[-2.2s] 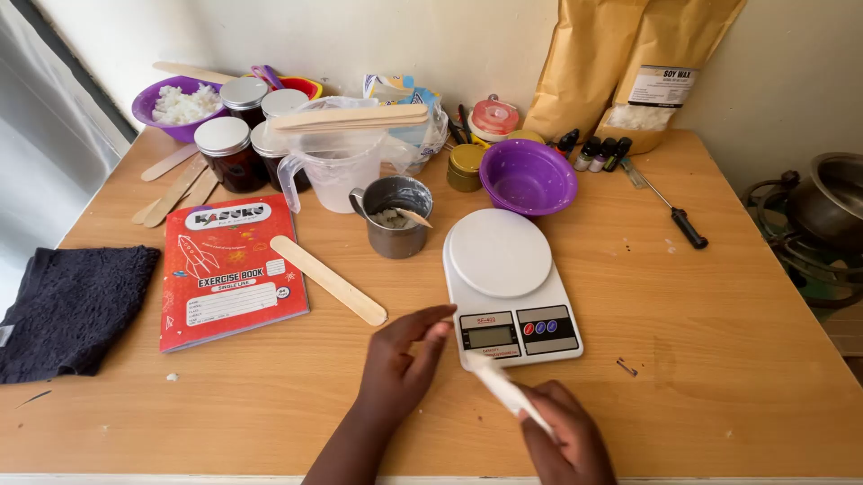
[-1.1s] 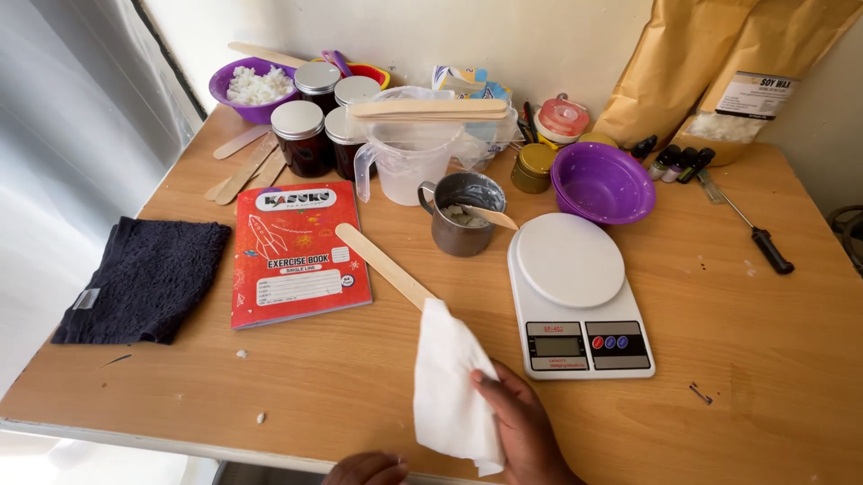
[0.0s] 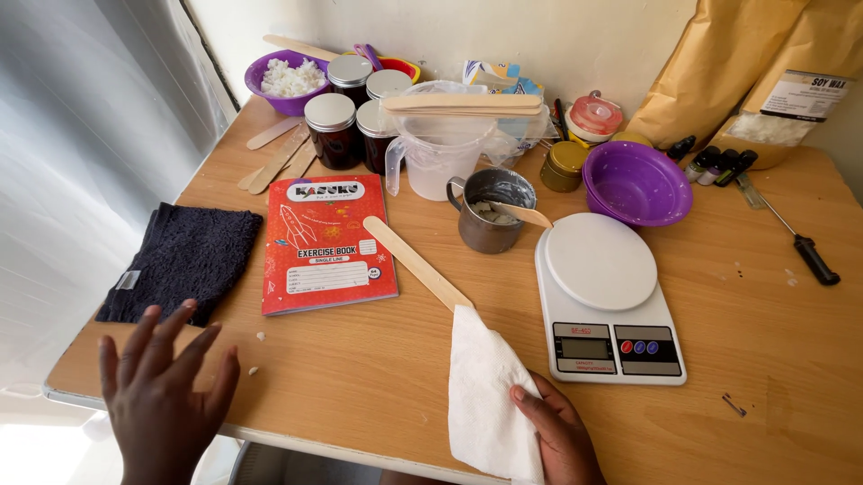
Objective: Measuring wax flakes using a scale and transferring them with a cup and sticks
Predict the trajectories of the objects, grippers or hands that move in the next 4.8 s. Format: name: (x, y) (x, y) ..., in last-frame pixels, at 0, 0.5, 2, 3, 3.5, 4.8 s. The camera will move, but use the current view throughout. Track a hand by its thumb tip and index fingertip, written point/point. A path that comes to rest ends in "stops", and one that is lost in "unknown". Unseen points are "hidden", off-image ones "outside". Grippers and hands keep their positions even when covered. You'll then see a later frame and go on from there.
white paper towel: (491, 396) (488, 396) (384, 351) stops
white digital kitchen scale: (608, 299) (608, 299) (608, 299) (593, 303) (597, 325) (602, 340)
left hand: (229, 348)/(216, 329) (466, 412)/(458, 392) (453, 433)/(433, 353) (552, 350)/(530, 298) (546, 391)/(541, 327) (479, 270)/(482, 252)
right hand: (517, 390)/(497, 369) (559, 369)/(496, 367) (550, 385)/(532, 366) (594, 409)/(608, 356) (597, 438)/(621, 380) (644, 236)/(640, 223)

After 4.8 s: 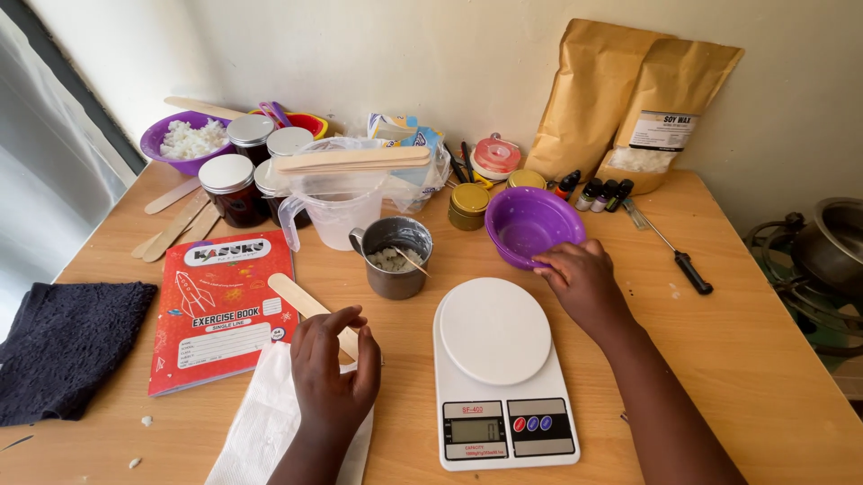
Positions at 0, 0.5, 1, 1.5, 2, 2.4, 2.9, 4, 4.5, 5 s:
clean purple plastic bowl: (534, 226) (541, 238) (548, 237) (611, 207) (639, 234) (617, 232) stops
wax-speckled purple plastic bowl: hidden hidden hidden (554, 239) (541, 225) (530, 317) (517, 289) stops
left hand: (360, 329)/(358, 312) (512, 294)/(514, 261) (517, 230)/(504, 216) (543, 215)/(521, 179) (503, 231)/(493, 228) (484, 338)/(473, 332) (395, 374)/(409, 345) (422, 403)/(452, 377) (425, 405)/(451, 380) (438, 403)/(455, 362)
right hand: (537, 271)/(534, 259) (592, 257)/(592, 247) (587, 256)/(594, 245) (648, 239)/(661, 235) (670, 267)/(688, 268) (668, 260)/(659, 264) (597, 350)/(581, 340) (556, 435)/(547, 425) (564, 415)/(578, 424) (583, 358)/(560, 342)

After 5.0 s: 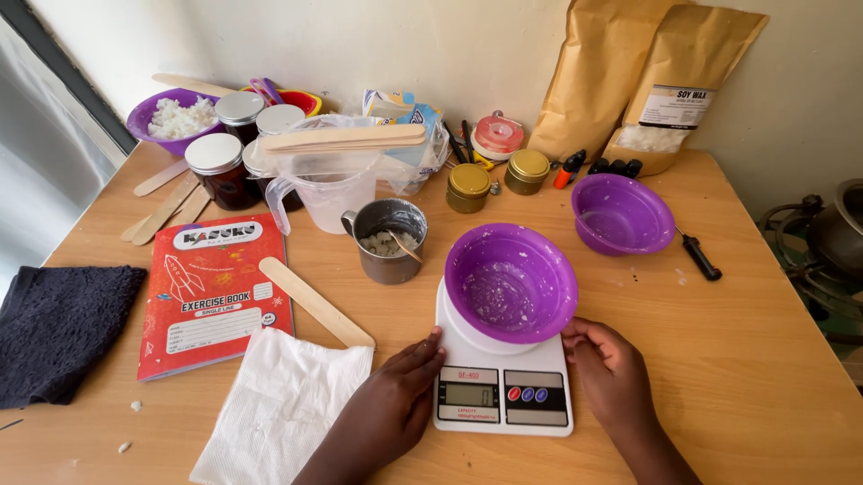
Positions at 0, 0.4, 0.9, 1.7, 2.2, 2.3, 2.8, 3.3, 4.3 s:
white digital kitchen scale: (502, 353) (501, 330) stops
metal cup with handle: (390, 241) (390, 241) (390, 241) (394, 244) (446, 225) (478, 205) (525, 188) (520, 195) (526, 197)
wide wooden stirring stick: (405, 245) (405, 245) (350, 239) (378, 263) (412, 285) (449, 266) (576, 256) (584, 272) (574, 292)
left hand: (431, 389)/(450, 348) (415, 318)/(420, 274) (323, 241)/(317, 232) (341, 239)/(340, 238) (390, 178)/(396, 173) (419, 161)/(425, 154) (482, 149)/(500, 132) (488, 158)/(514, 156) (494, 166)/(527, 169)
right hand: (583, 344)/(560, 327) (581, 340)/(570, 316) (597, 330)/(584, 317) (637, 330)/(658, 317) (507, 339)/(540, 268) (465, 334)/(488, 274) (581, 297)/(567, 263) (602, 295)/(607, 279) (577, 324)/(577, 306)

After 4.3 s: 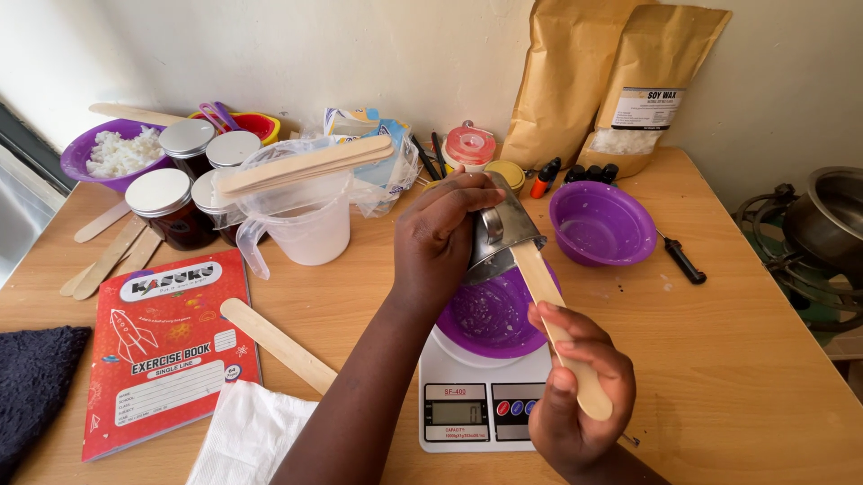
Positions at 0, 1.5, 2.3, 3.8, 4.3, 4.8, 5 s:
wide wooden stirring stick: (560, 327) (574, 331) (594, 341) (573, 317) (590, 330) (571, 308) (578, 316)
left hand: (462, 197)/(499, 199) (463, 197)/(490, 196) (496, 212)/(520, 221) (488, 207)/(510, 217) (472, 211)/(507, 209) (447, 202)/(480, 187) (442, 201)/(474, 186)
right hand: (567, 375)/(564, 350) (604, 363)/(613, 348) (635, 368)/(642, 347) (572, 338)/(568, 320) (611, 369)/(610, 344) (590, 345)/(592, 331) (611, 365)/(608, 345)

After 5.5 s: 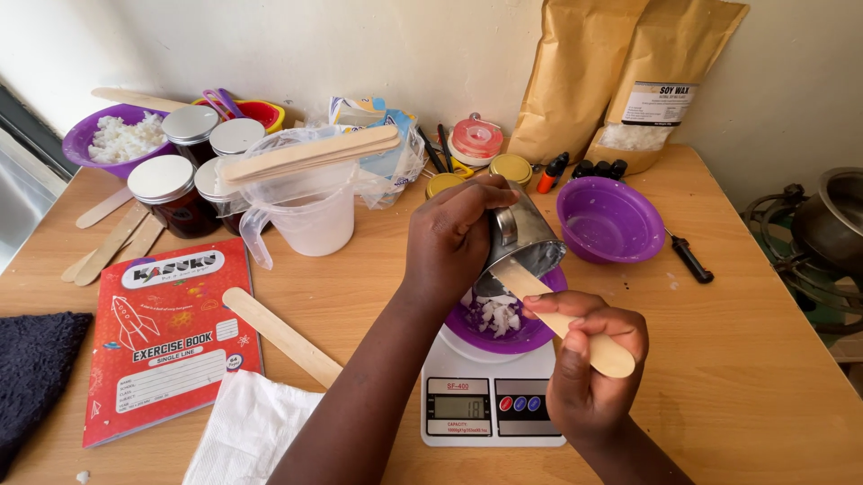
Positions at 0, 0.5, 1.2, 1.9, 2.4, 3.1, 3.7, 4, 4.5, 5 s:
wide wooden stirring stick: (561, 317) (596, 328) (599, 338) (583, 324) (590, 322) (578, 318) (582, 314) (599, 317) (606, 304) (615, 319)
left hand: (473, 220)/(513, 201) (478, 212)/(514, 205) (496, 206)/(528, 212) (486, 206)/(520, 209) (497, 204)/(517, 212) (492, 199)/(512, 209) (481, 204)/(510, 201) (484, 206)/(512, 204) (495, 207)/(520, 208) (486, 214)/(515, 208)
right hand: (578, 333)/(581, 329) (626, 362)/(630, 346) (611, 371)/(618, 349) (589, 352)/(600, 337) (611, 336)/(621, 337) (595, 334)/(602, 331) (583, 342)/(579, 322) (621, 342)/(617, 328) (642, 316)/(621, 309) (652, 345)/(644, 331)

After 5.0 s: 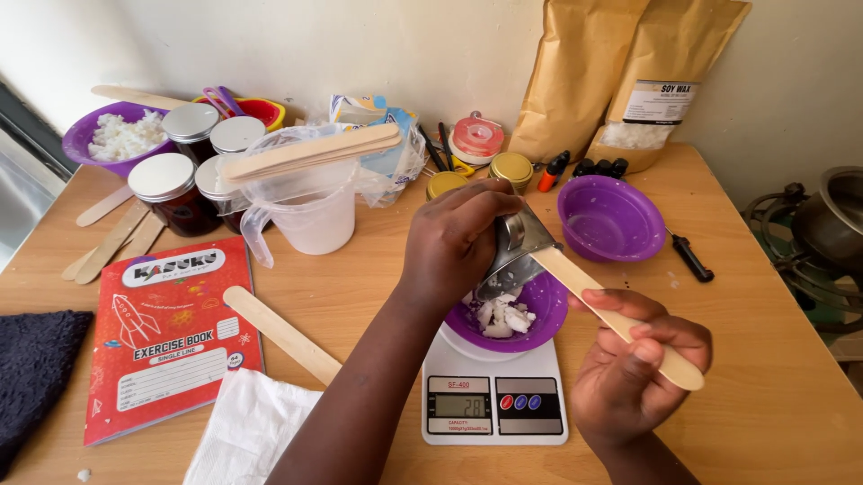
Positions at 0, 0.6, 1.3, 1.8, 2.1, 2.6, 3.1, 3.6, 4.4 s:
metal cup with handle: (516, 245) (526, 247) (526, 246) (521, 240) (523, 241) (512, 234) (500, 228) (501, 225) (396, 456)
wide wooden stirring stick: (616, 318) (582, 325) (594, 324) (605, 341) (598, 336) (603, 335) (560, 299) (564, 303) outside
left hand: (487, 212)/(517, 206) (515, 218)/(538, 224) (518, 220)/(543, 224) (511, 216)/(534, 220) (517, 217)/(537, 220) (480, 204)/(507, 199) (432, 191)/(461, 170) (429, 183)/(455, 163) (349, 390)/(359, 371)
right hand: (653, 345)/(646, 330) (591, 335)/(596, 334) (598, 340)/(605, 330) (639, 375)/(641, 355) (624, 358)/(626, 340) (632, 372)/(648, 354) (581, 337)/(567, 304) (592, 344)/(589, 311) outside

